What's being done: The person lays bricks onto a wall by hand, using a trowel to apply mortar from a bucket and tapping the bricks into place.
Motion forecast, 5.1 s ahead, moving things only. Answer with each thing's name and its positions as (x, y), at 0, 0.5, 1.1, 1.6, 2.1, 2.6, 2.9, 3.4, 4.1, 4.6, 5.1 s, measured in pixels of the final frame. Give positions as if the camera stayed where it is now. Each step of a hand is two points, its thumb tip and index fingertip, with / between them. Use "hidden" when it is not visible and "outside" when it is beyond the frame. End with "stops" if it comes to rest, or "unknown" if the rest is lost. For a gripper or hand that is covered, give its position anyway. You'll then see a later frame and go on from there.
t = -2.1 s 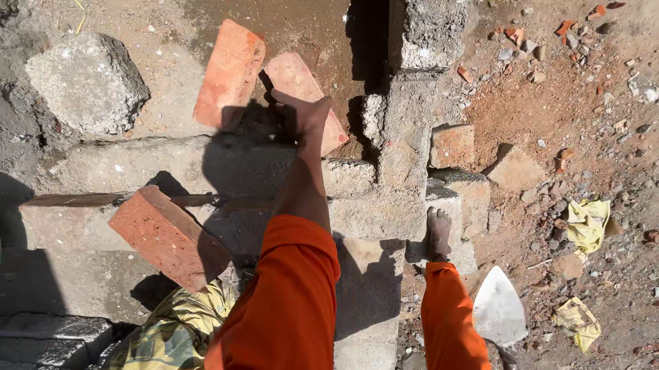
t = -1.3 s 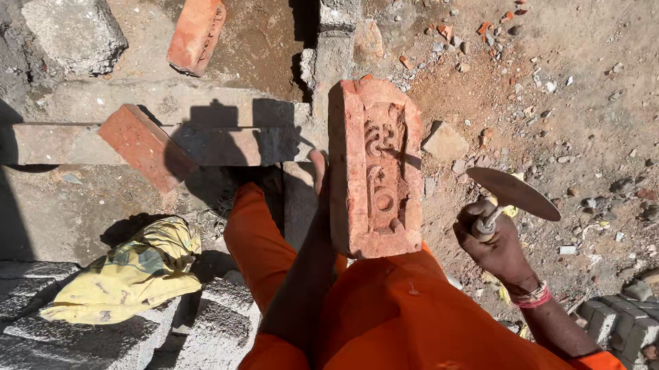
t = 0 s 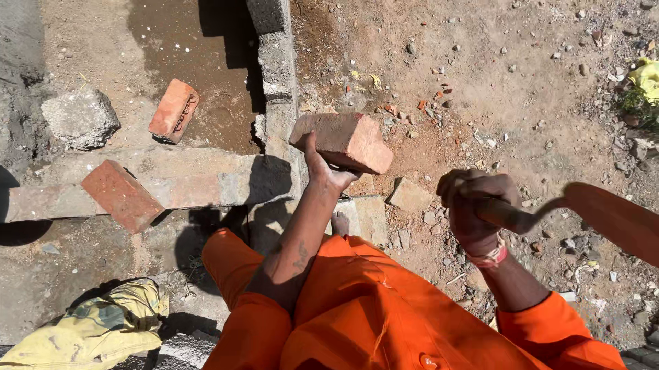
red clay brick: (342, 142) (340, 143) (322, 150) (312, 152) (329, 111) (340, 147) (345, 147) (360, 164) (362, 126) (337, 146) (323, 157)
steel trowel with wooden handle: (608, 219) (394, 140) (497, 149) (423, 175) (405, 162) (437, 156) (652, 287) (438, 136) (501, 110) (424, 181) (374, 151)
left hand: (311, 132)/(336, 135) (311, 135)/(334, 133) (304, 136)/(350, 117) (247, 133)/(291, 102) (275, 133)/(309, 101) (298, 149)/(327, 121) (300, 147)/(332, 127) (316, 155)/(341, 140) (315, 134)/(356, 111) (295, 116)/(315, 102) (280, 137)/(297, 136)
right hand: (446, 193)/(450, 195) (401, 200)/(405, 197) (429, 221)/(434, 218) (399, 246)/(404, 240) (413, 222)/(419, 219) (429, 230)/(438, 231) (514, 231)/(516, 236) (444, 224)/(454, 217) (436, 212)/(444, 209) (401, 231)/(406, 222) (382, 222)/(387, 223)

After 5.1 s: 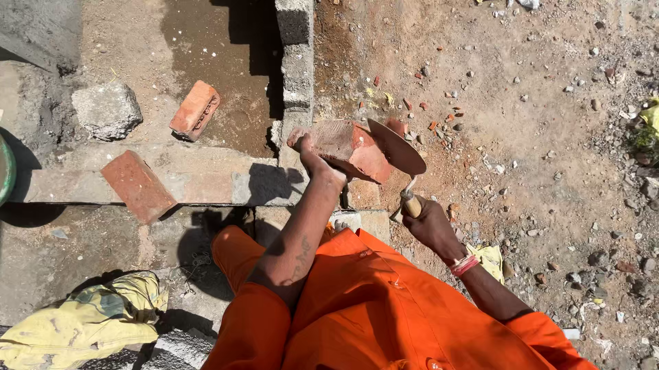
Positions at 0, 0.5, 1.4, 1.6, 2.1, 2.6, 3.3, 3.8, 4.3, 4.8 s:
red clay brick: (345, 150) (332, 116) (319, 119) (317, 101) (337, 116) (341, 152) (342, 148) (345, 161) (352, 169) (345, 171)
steel trowel with wooden handle: (397, 148) (622, 160) (427, 130) hidden hidden hidden hidden (612, 192) (378, 148) (371, 133)
left hand: (305, 126)/(321, 127) (289, 109)/(321, 85) (271, 121)/(291, 95) (280, 120)/(298, 97) (310, 134)/(312, 125) (303, 123)/(345, 101) (303, 123)/(318, 113) (309, 134)/(329, 124) (308, 129)/(329, 126) (307, 134)/(325, 123)
right hand: (398, 219)/(404, 221) (497, 201)/(511, 199) (423, 203)/(427, 200) (569, 190)/(581, 188) (546, 184)/(562, 193) (589, 270)/(615, 257) (529, 209)/(542, 201) (463, 182)/(474, 189) (411, 199)/(418, 193) (405, 183)/(409, 178)

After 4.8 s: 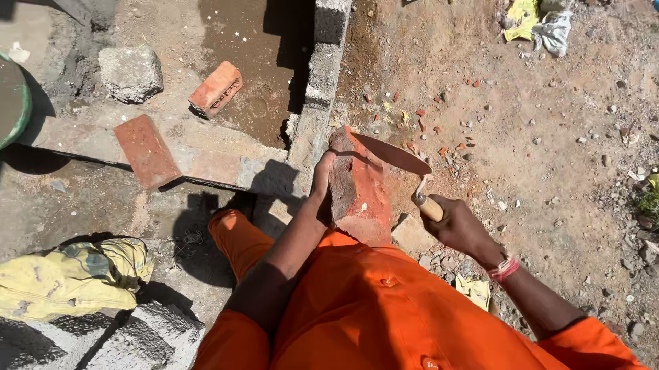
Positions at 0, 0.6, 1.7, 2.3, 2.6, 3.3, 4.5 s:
red clay brick: (360, 187) (353, 181) (331, 142) (264, 221) (212, 235) (227, 222) (262, 256)
steel trowel with wooden handle: (393, 154) (595, 83) (598, 226) (352, 148) (235, 164) (8, 116) (314, 143)
left hand: (332, 145)/(351, 139) (322, 139)/(345, 133) (300, 129)/(313, 112) (222, 221)/(237, 205) (183, 232)/(198, 219) (185, 260)/(193, 252) (239, 251)/(225, 244)
right hand: (417, 209)/(422, 204) (448, 187)/(458, 189) (497, 186)/(514, 196) (361, 208)/(366, 197) (267, 199)/(269, 189) (38, 126)/(47, 114) (326, 160)/(330, 161)

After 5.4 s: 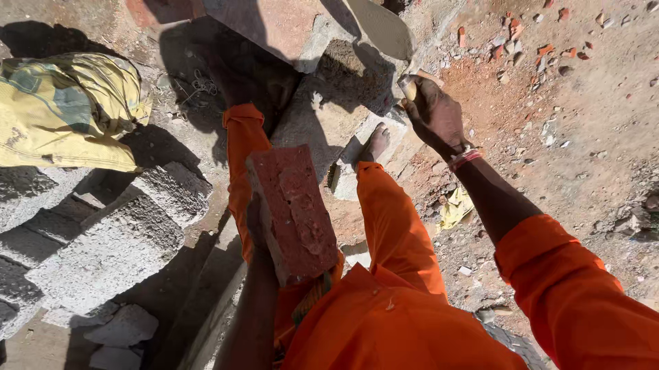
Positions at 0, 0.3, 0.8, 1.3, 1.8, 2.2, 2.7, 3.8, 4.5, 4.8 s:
red clay brick: (292, 213) (282, 212) (263, 212) (230, 162) (229, 172) (210, 174) (248, 203) (387, 79) (362, 87) (364, 83)
steel trowel with wooden handle: (381, 29) (376, 75) (357, 85) outside outside outside (319, 80) (424, 158) (407, 177) (431, 173)
right hand: (408, 105)/(416, 86) (410, 101)/(413, 93) (383, 107)/(387, 94) outside outside outside (363, 114)/(368, 96) (424, 196)/(426, 188) (393, 219)/(396, 211) (403, 219)/(407, 214)

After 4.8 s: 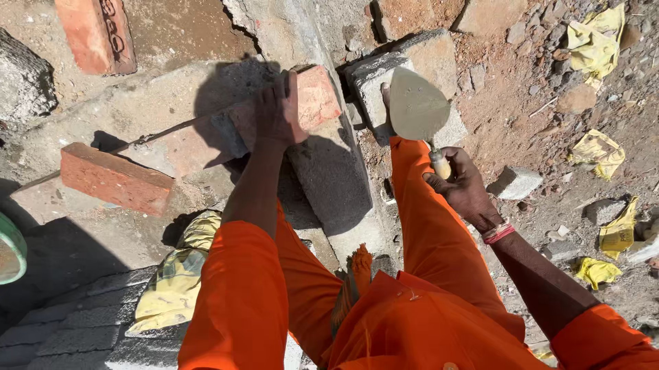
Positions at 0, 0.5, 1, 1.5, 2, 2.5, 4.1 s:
red clay brick: (290, 107) (349, 195) (350, 196) (358, 219) (366, 226) (377, 231) (402, 209)
steel trowel with wooden handle: (417, 105) (447, 117) (519, 200) (601, 243) outside outside (470, 183)
left hand: (301, 124)/(288, 67) (336, 166)/(357, 150) (333, 180)/(369, 167) (331, 238)/(333, 185) (341, 235)/(371, 210) (351, 240)/(377, 214) (396, 227)/(380, 184)
right hand: (426, 173)/(431, 161) (434, 201)/(439, 192) (460, 262)/(466, 251) outside outside (566, 320)/(611, 318) (509, 250)/(519, 243)

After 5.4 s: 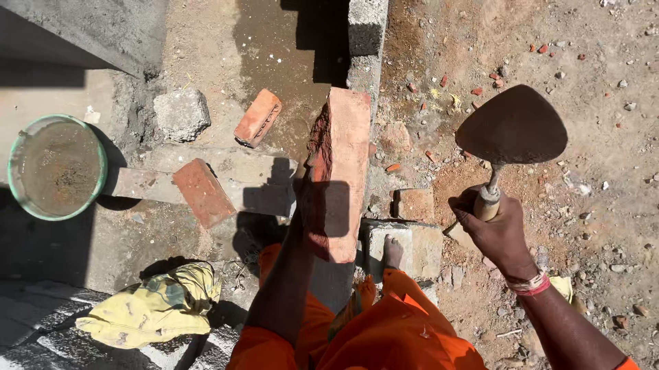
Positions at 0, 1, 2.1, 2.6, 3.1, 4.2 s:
red clay brick: (337, 175) (387, 214) (346, 158) (327, 142) (349, 163) (359, 167)
steel trowel with wooden handle: (512, 127) (536, 119) (458, 149) (435, 176) (402, 178) (396, 196)
left hand: (294, 160)/(322, 141) (372, 181)/(399, 187) (321, 158)/(339, 150) (327, 158)/(323, 123) (345, 177)/(361, 150) (347, 179)/(368, 150)
right hand: (461, 205)/(469, 198) (488, 220)/(494, 211) (431, 215)/(437, 216) (412, 221)/(417, 223) (391, 211)/(398, 208) (385, 212)/(375, 215)

